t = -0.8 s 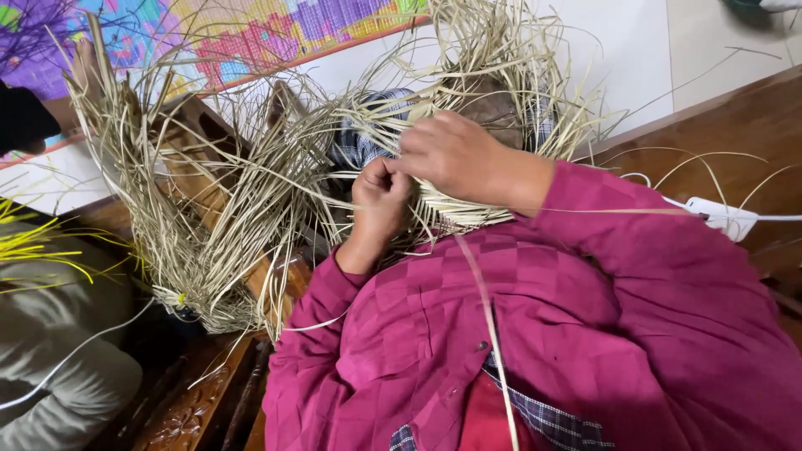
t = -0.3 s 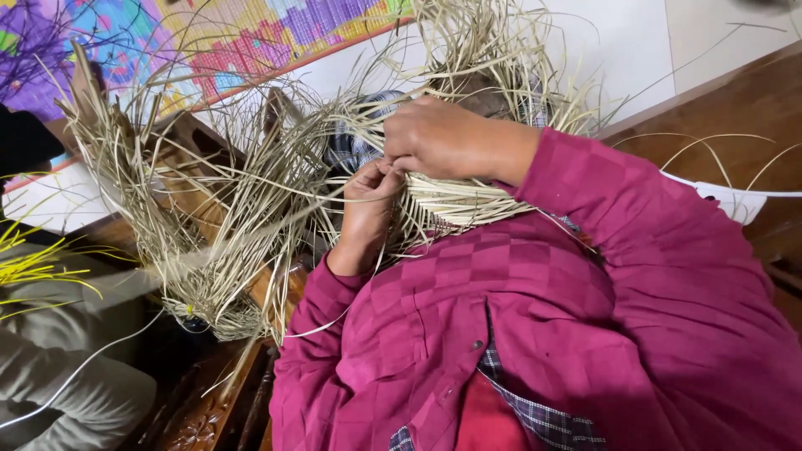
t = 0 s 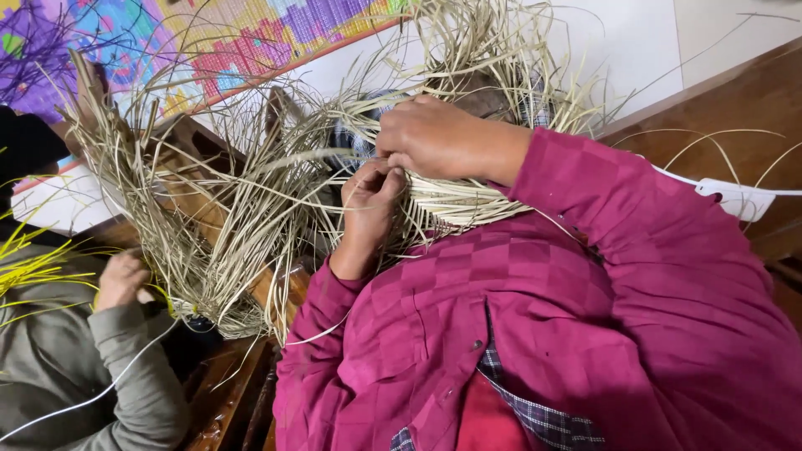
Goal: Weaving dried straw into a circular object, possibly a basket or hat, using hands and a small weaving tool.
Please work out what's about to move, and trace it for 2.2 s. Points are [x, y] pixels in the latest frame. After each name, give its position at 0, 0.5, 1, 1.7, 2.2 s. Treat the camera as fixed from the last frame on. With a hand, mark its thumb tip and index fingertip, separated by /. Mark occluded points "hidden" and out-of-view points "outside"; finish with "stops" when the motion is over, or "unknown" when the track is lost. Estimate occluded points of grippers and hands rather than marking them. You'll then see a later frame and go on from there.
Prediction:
right hand: [396, 162]/[395, 155] [414, 171]/[419, 172] [376, 148]/[383, 145] [398, 154]/[400, 157] [403, 157]/[406, 155]

